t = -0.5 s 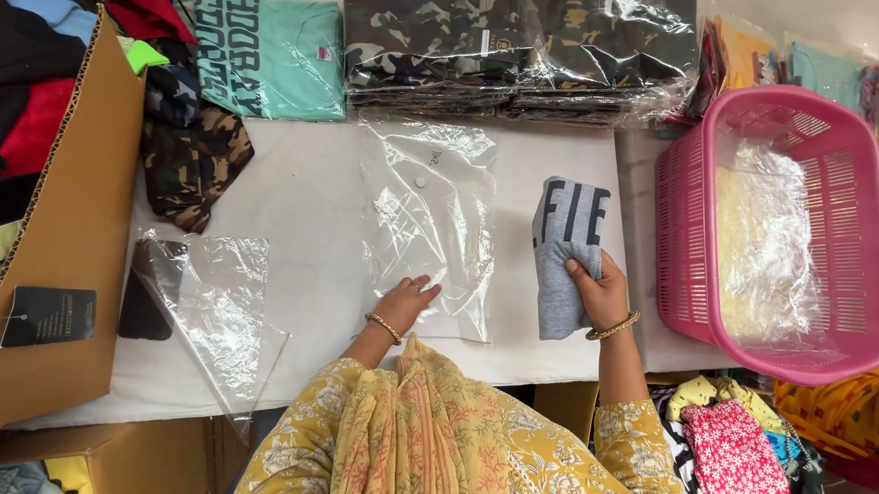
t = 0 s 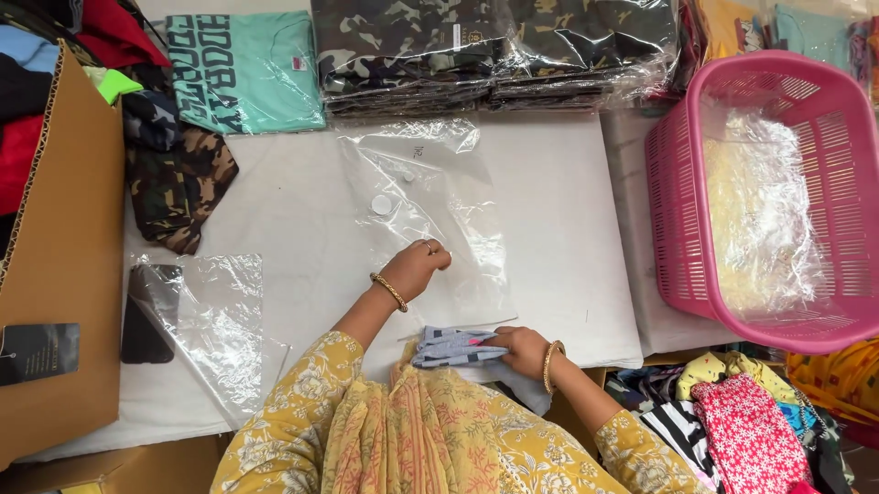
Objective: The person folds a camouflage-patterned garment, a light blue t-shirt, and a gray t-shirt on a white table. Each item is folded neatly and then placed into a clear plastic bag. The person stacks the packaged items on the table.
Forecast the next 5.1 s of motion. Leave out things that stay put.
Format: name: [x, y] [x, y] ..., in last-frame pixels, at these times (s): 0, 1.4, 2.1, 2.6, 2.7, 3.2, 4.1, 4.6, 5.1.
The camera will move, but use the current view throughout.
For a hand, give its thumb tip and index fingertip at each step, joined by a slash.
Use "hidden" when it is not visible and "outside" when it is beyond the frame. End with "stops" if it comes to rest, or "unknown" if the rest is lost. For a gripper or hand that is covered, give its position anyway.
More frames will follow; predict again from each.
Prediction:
gray printed t-shirt: [470, 353] [466, 261] [516, 230] [461, 256] [471, 258] [474, 257] [466, 216] [455, 191] [464, 189]
clear plastic bag with round sticker: [429, 220] [487, 221] [508, 230] [469, 240] [472, 242] [474, 241] [463, 227] [459, 218] [469, 226]
left hand: [432, 264]/[443, 259] [414, 328]/[409, 311] [506, 332]/[530, 318] [476, 339]/[482, 308] [471, 337]/[483, 308] [467, 339]/[489, 313] [462, 342]/[477, 325] [454, 333]/[470, 315] [432, 302]/[430, 277]
right hand: [507, 352]/[483, 342] [472, 267]/[476, 257] [501, 273]/[500, 250] [489, 268]/[494, 251] [506, 277]/[513, 254] [477, 261]/[486, 240] [446, 261]/[449, 228] [438, 227]/[441, 197] [484, 346]/[487, 312]

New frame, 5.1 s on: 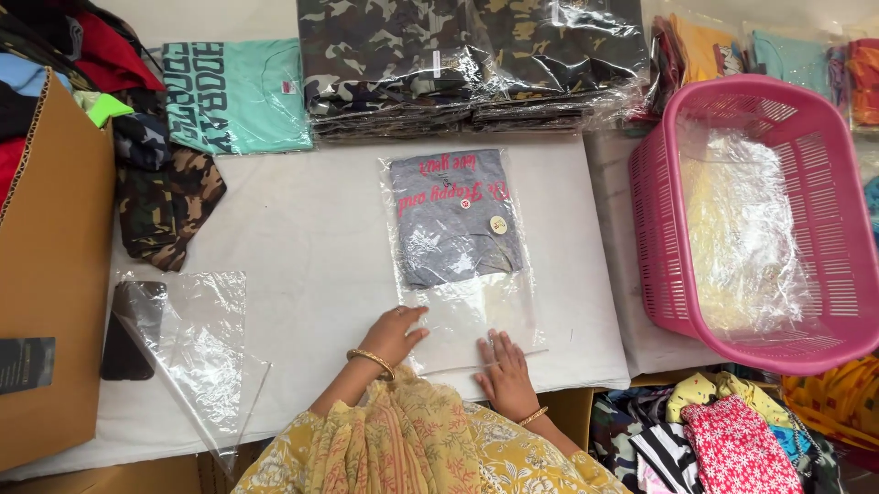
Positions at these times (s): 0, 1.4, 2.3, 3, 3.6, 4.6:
gray printed t-shirt: [455, 218] [412, 239] [418, 285] [398, 207] [403, 280] [429, 272]
clear plastic bag with round sticker: [460, 254] [413, 261] [418, 292] [399, 242] [404, 280] [429, 272]
left hand: [423, 329]/[422, 305] [479, 304]/[462, 261] [369, 374]/[364, 328] [333, 314]/[351, 293] [342, 319]/[335, 328] [426, 315]/[427, 307]
right hand: [475, 374]/[478, 340] [529, 269]/[504, 266] [471, 343]/[481, 338] [480, 295]/[458, 276] [465, 310]/[467, 314] [535, 270]/[522, 270]

